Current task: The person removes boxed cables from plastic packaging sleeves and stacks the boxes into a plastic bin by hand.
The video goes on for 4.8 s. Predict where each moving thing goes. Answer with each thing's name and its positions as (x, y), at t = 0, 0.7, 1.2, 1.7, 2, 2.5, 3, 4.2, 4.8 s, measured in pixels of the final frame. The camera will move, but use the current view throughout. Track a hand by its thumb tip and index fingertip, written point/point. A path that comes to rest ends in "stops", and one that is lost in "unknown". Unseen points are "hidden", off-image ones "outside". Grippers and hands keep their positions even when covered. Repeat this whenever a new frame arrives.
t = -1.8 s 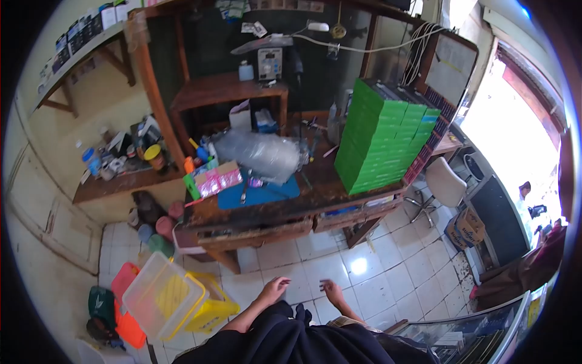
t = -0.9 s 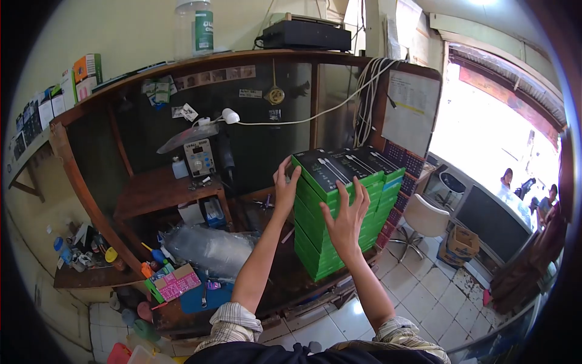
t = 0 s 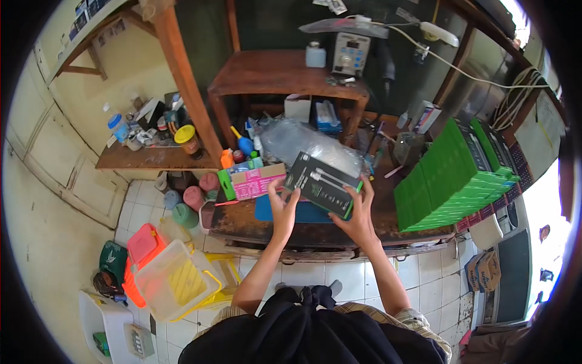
green and black cable box: (323, 185) (292, 209) stops
clear plastic sleeve: hidden hidden (321, 162) (332, 176) (329, 175) (259, 214) (257, 270) (273, 237) (271, 232)
left hand: (297, 190)/(283, 179) (275, 213)/(257, 197) (325, 195)/(322, 172) (319, 169)/(317, 159) (304, 155)/(301, 156) (221, 195)/(214, 192) (239, 241)/(231, 229) (248, 201)/(245, 212) (261, 191)/(256, 192)
right hand: (333, 215)/(346, 186) (310, 223)/(316, 202) (333, 185)/(337, 174) (339, 158)/(343, 157) (337, 149)/(338, 145) (279, 176)/(278, 175) (265, 214)/(268, 208) (299, 193)/(296, 188) (294, 226)/(298, 193)

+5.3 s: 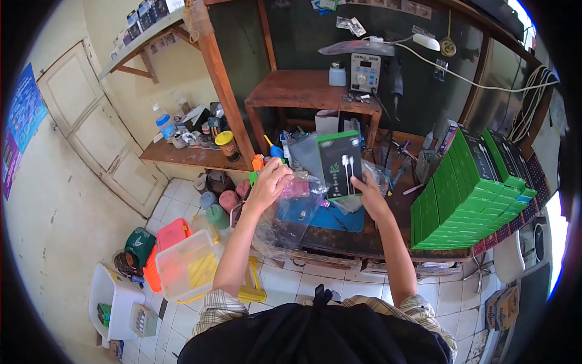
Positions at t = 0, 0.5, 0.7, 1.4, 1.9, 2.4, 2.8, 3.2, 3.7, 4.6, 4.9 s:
green and black cable box: (341, 165) (359, 144) (349, 140) (339, 164) (323, 153) (317, 178) (321, 203) (320, 203) (319, 213) stops
clear plastic sleeve: (289, 213) (288, 221) (290, 222) (296, 220) (302, 221) (307, 214) (319, 207) (319, 209) (320, 179) (318, 186) (319, 194)
left hand: (292, 178)/(288, 174) (312, 189)/(307, 182) (313, 193)/(309, 186) (311, 182)/(302, 166) (313, 178)/(289, 145) (316, 173)/(295, 137) (317, 173)/(307, 154) (313, 184)/(304, 168) (302, 160)/(302, 160) (309, 196)/(305, 192) (301, 193)/(298, 198)
right hand: (352, 177)/(349, 171) (356, 162)/(354, 149) (342, 157)/(344, 142) (333, 186)/(345, 160) (324, 185)/(340, 141) (329, 176)/(342, 130) (330, 176)/(340, 149) (330, 189)/(332, 181) (336, 158)/(338, 160) (328, 189)/(333, 185) (334, 183)/(337, 189)

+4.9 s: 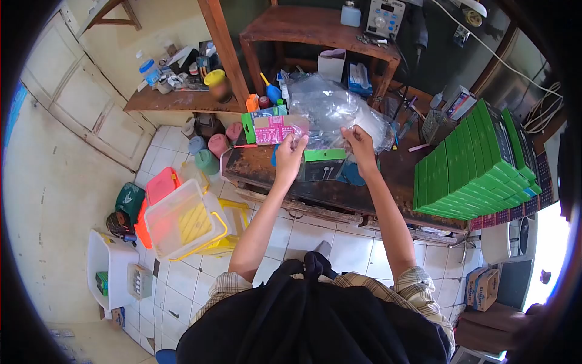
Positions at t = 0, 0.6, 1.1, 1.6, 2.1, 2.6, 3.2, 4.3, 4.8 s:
green and black cable box: (322, 165) (322, 161) (319, 161) (281, 178) (177, 224) (167, 210) (196, 199) (206, 198) (201, 200)
clear plastic sleeve: (324, 141) (323, 154) (319, 161) (279, 178) (174, 225) (164, 211) (194, 199) (204, 198) (203, 199)
left hand: (303, 139)/(299, 144) (323, 163)/(321, 123) (315, 171)/(305, 152) (271, 196)/(253, 171) (177, 244)/(167, 232) (169, 224)/(161, 213) (195, 201)/(194, 198) (204, 193)/(205, 196) (186, 198)/(187, 192)
right hand: (342, 131)/(344, 138) (340, 139)/(342, 140) (324, 170)/(329, 148) (292, 192)/(301, 178) (185, 236)/(184, 209) (168, 209)/(158, 193) (194, 204)/(198, 197) (206, 220)/(207, 207) (205, 218)/(203, 210)

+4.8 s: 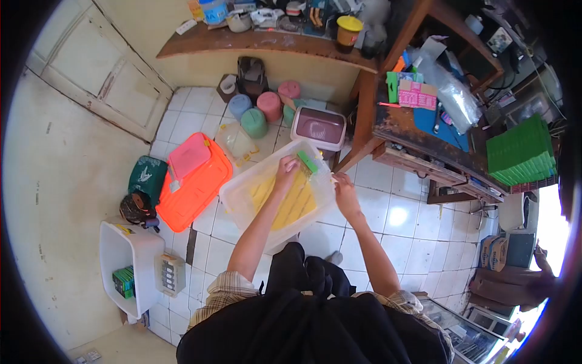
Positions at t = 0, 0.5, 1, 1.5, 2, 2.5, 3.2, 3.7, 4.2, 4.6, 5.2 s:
green and black cable box: (544, 136) (544, 136) (544, 136) (544, 136) (545, 138) (540, 135) (442, 124) (450, 127) stops
clear plastic sleeve: hidden hidden hidden hidden hidden hidden hidden hidden (456, 99) (474, 100) (434, 116)
left hand: (297, 162)/(292, 154) (361, 255)/(359, 249) (334, 258)/(331, 253) (522, 167)/(523, 166) (539, 122)/(535, 108) (533, 122)/(527, 104) (424, 126)/(416, 118) (440, 116)/(437, 102) (458, 121)/(457, 108) (471, 97)/(457, 89) (440, 130)/(419, 125)
right hand: (338, 185)/(333, 176) (384, 275)/(384, 275) (391, 291)/(389, 292) (531, 185)/(535, 180) (543, 152)/(549, 149) (532, 154)/(541, 149) (443, 144)/(446, 120) (455, 115)/(459, 104) (462, 113)/(460, 113) (476, 114)/(475, 111) (449, 112)/(444, 111)

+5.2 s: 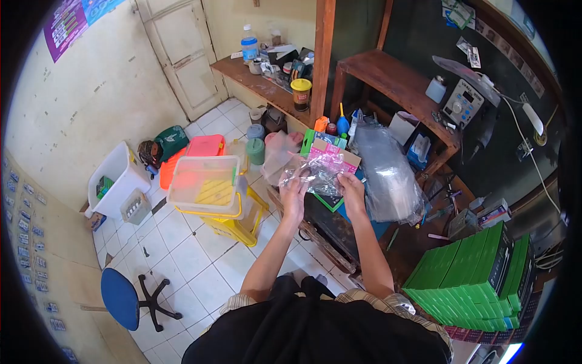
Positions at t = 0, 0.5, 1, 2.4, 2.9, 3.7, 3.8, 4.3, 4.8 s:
green and black cable box: (327, 192) (327, 192) (327, 192) (330, 175) (342, 121) (326, 146) (324, 147) (317, 152) (321, 154)
clear plastic sleeve: (307, 167) (300, 180) (299, 201) (285, 201) (287, 192) (288, 192) (287, 193) (296, 196) (296, 194)
left hand: (298, 178)/(287, 170) (320, 170)/(323, 149) (306, 171)/(300, 169) (293, 177)/(288, 173) (300, 169)/(296, 163) (283, 171)/(282, 165) (280, 170)/(281, 165) (286, 179)/(283, 175) (297, 173)/(282, 158)
right hand: (339, 176)/(337, 174) (334, 172)/(331, 170) (320, 175)/(321, 170) (330, 179)/(333, 159) (335, 132)/(332, 125) (326, 163)/(327, 148) (324, 164)/(324, 149) (318, 169)/(327, 157) (322, 171)/(329, 163)

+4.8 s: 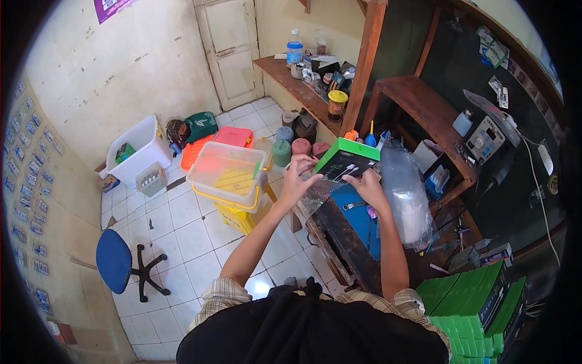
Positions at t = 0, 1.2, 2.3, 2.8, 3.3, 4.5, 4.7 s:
green and black cable box: (346, 162) (348, 168) (340, 188) (338, 187) (345, 192) (335, 185) (335, 187)
clear plastic sleeve: (315, 196) (332, 208) (334, 203) (334, 198) (350, 167) (339, 157) (338, 158)
left hand: (320, 176)/(309, 159) (331, 176)/(334, 143) (335, 174)/(333, 168) (336, 158)/(335, 155) (348, 160)/(342, 144) (328, 161)/(326, 164) (324, 158)/(320, 165)
right hand: (344, 179)/(351, 173) (353, 181)/(376, 139) (354, 179)/(358, 169) (359, 163)/(361, 164) (377, 137)/(379, 138) (354, 158)/(356, 160) (351, 156)/(355, 161)

